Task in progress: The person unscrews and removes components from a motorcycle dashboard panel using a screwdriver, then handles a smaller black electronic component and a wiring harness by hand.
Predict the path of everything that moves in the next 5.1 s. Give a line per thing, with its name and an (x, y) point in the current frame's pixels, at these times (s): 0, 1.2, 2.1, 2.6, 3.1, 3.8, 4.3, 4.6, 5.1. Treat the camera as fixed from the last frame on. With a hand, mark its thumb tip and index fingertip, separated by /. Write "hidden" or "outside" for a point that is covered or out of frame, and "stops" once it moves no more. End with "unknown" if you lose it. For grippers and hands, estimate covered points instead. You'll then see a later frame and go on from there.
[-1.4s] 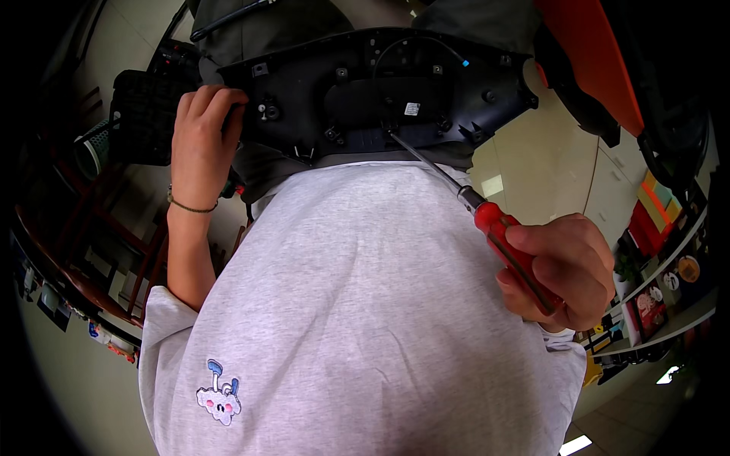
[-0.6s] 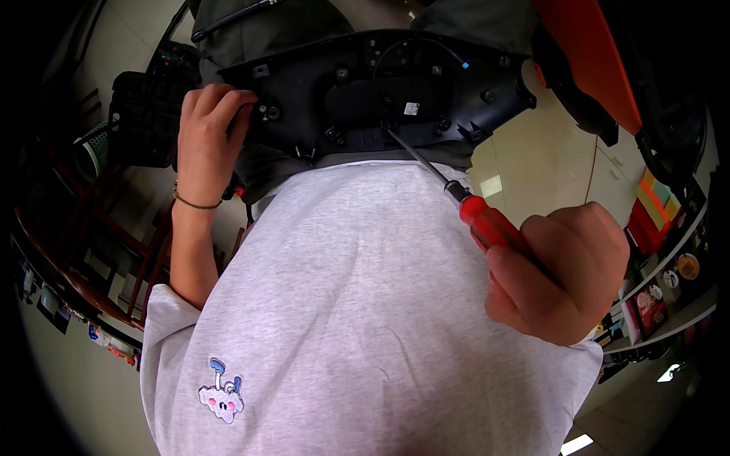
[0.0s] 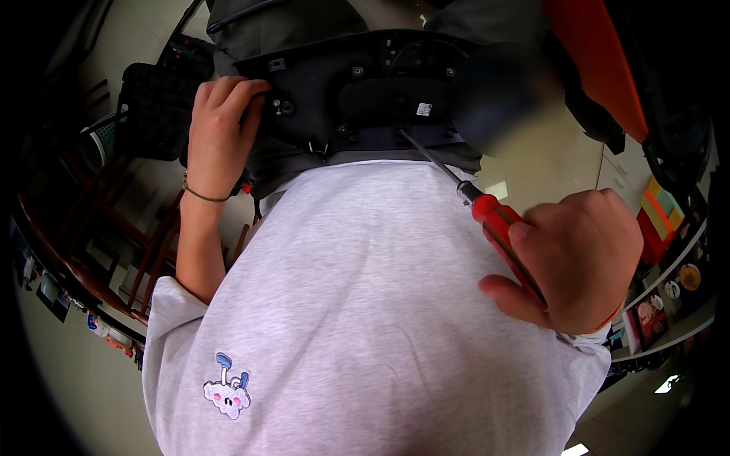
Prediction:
red-handled screwdriver: (485, 207) (475, 229) (473, 234) (471, 246) (453, 250) (454, 254) (449, 257) (441, 257) (456, 269)
small metal screw: (400, 130) (397, 126) (403, 121) (405, 118) (406, 119) (410, 120) (411, 120) (408, 122) (326, 100)
left hand: (255, 101)/(264, 85) (438, 197)/(458, 179) (424, 198)/(445, 176) (416, 205)/(445, 179) (413, 210)/(438, 190) (419, 215)/(453, 189) (407, 210)/(430, 191) (379, 145)/(393, 130) (394, 140)/(403, 129)
right hand: (493, 262)/(523, 237) (475, 279)/(491, 258) (427, 278)/(466, 241) (430, 273)/(443, 252) (414, 277)/(432, 251) (409, 277)/(428, 244) (402, 279)/(416, 243) (394, 253)/(407, 225) (399, 268)/(423, 244)

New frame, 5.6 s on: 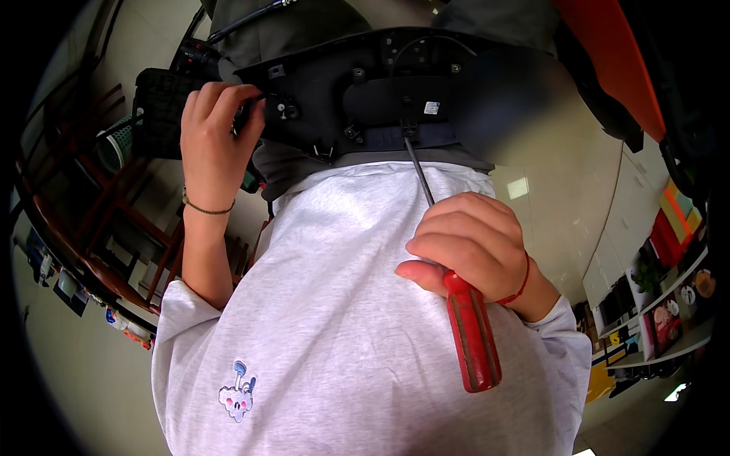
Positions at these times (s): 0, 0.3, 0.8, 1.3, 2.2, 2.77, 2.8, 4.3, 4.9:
red-handled screwdriver: (453, 274) (448, 277) (403, 277) (385, 270) (353, 268) (334, 272) (335, 272) (342, 262) (341, 262)
left hand: (256, 106)/(256, 91) (256, 107)/(255, 93) (268, 110)/(269, 100) (261, 113)/(263, 102) (368, 371)/(382, 360) (352, 341)/(352, 340) (353, 342)/(352, 341) (351, 315)/(368, 325) (334, 305)/(348, 313)
right hand: (393, 269)/(418, 248) (389, 274)/(411, 251) (358, 280)/(372, 261) (339, 268)/(360, 247) (334, 245)/(319, 227) (334, 261)/(325, 244) (335, 262)/(326, 245) (339, 235)/(325, 222) (343, 233)/(330, 218)

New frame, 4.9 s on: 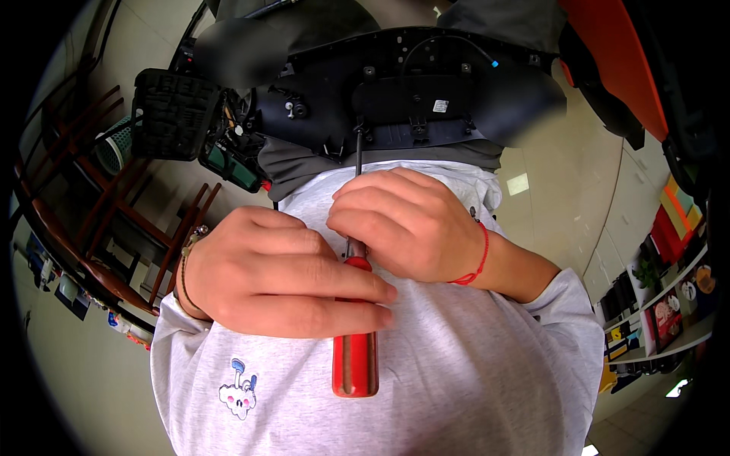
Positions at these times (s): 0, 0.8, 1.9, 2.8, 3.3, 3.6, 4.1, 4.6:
red-handled screwdriver: (357, 263) (343, 263) (360, 264) (390, 271) (407, 281) stops
small metal screw: (359, 128) (358, 129) (358, 129) (356, 127) hidden hidden hidden (273, 106)
left hand: (350, 307)/(367, 316) (363, 318)/(374, 312) (371, 304)/(383, 305) (341, 138)/(344, 123) (352, 139)/(357, 128) (352, 139)/(352, 129) (357, 137)/(352, 127) (267, 108)/(263, 99)
right hand: (356, 234)/(344, 220) (356, 228)/(342, 215) (356, 229)/(343, 212) (370, 234)/(349, 217) (376, 244)/(369, 235) (380, 242)/(370, 233) (383, 242)/(369, 233) (385, 239)/(369, 231)

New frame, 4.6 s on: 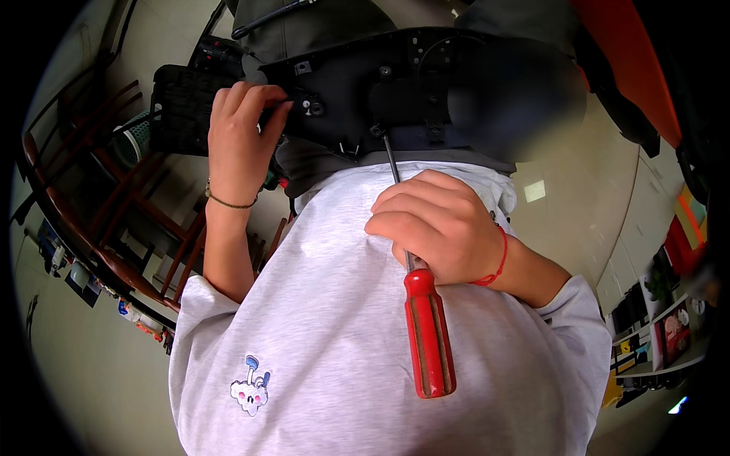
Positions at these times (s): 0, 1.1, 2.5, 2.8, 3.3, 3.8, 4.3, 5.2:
red-handled screwdriver: (417, 277) (463, 199) (434, 119) (438, 118) (446, 124) (445, 120) (449, 120) (569, 149)
black oval display module with cable: (433, 98) (433, 98) (428, 92) (429, 88) (430, 91) (435, 91) (437, 94) (481, 120)
left hand: (285, 105)/(280, 96) (411, 91)/(410, 65) (320, 49)/(322, 25) (369, 57)/(366, 39) (369, 51)/(357, 44) (398, 58)/(374, 48) (413, 61)/(381, 62) (416, 62)/(401, 69)
right hand: (397, 237)/(380, 228) (464, 191)/(457, 172) (420, 123)/(423, 111) (421, 124)/(428, 113) (433, 126)/(434, 117) (432, 122)/(435, 115) (435, 121)/(442, 116) (541, 123)/(524, 134)

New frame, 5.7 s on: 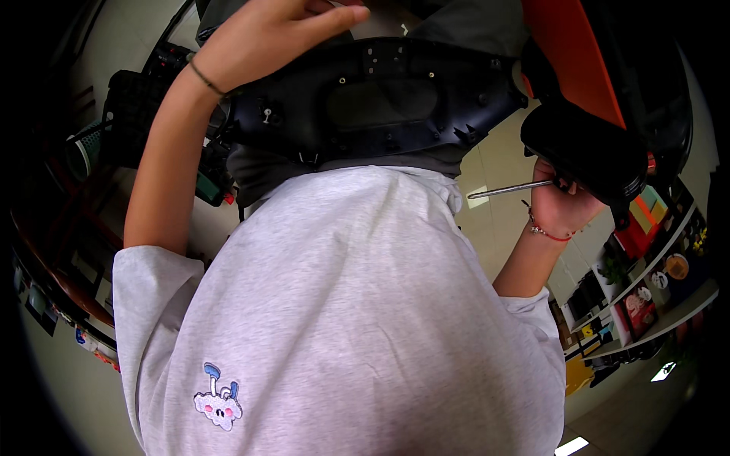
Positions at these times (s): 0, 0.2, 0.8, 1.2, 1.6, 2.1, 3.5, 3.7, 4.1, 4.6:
red-handled screwdriver: (565, 181) (561, 184) (536, 170) (565, 158) (478, 147) (374, 154) (494, 129) (492, 128) (485, 117) (483, 118)
black oval display module with cable: (584, 152) (583, 157) (550, 157) (531, 172) (428, 127) (389, 112) (386, 101) stops
left hand: (351, 7)/outside (261, 3)/outside (435, 400)/(446, 413) (473, 375)/(484, 366) (340, 204)/(341, 193) (331, 200)/(339, 177) (328, 91)/(336, 35) (328, 89)/(334, 38) (331, 87)/(333, 41) (322, 97)/(333, 39)
right hand: (607, 168)/(593, 158) (606, 164)/(591, 154) (574, 155)/(554, 120) (565, 151)/(547, 131) (443, 144)/(445, 132) (392, 150)/(386, 141) (466, 124)/(473, 133) (456, 126)/(477, 136) (440, 129)/(482, 113) (434, 123)/(479, 98)

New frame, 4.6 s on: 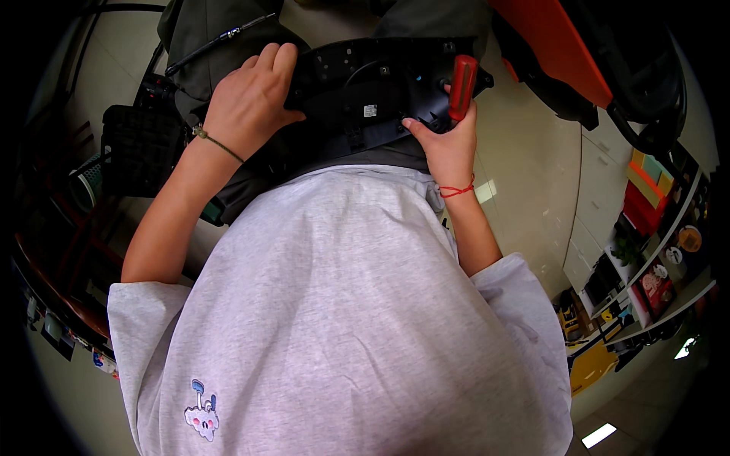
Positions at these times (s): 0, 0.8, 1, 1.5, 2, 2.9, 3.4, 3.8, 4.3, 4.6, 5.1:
red-handled screwdriver: (457, 108) (463, 120) (467, 124) (473, 114) (586, 155) (515, 142) (510, 146) (463, 181) (524, 202) (538, 201) (533, 190)
left hand: (290, 113)/(289, 55) (285, 97)/(299, 30) (215, 62)/(218, 27) (195, 133)/(198, 121) (233, 136)/(235, 122) (237, 136)/(241, 120) (234, 135)/(232, 124) (264, 144)/(264, 127) (378, 139)/(382, 128) (397, 126)/(397, 115) (396, 128)/(404, 117)
right hand: (407, 121)/(451, 88) (421, 133)/(449, 98) (423, 133)/(452, 100) (456, 114)/(464, 105) (604, 161)/(568, 120) (493, 159)/(508, 122) (488, 164)/(503, 128) (455, 206)/(463, 160) (517, 217)/(532, 183) (540, 217)/(561, 188) (534, 204)/(553, 178)

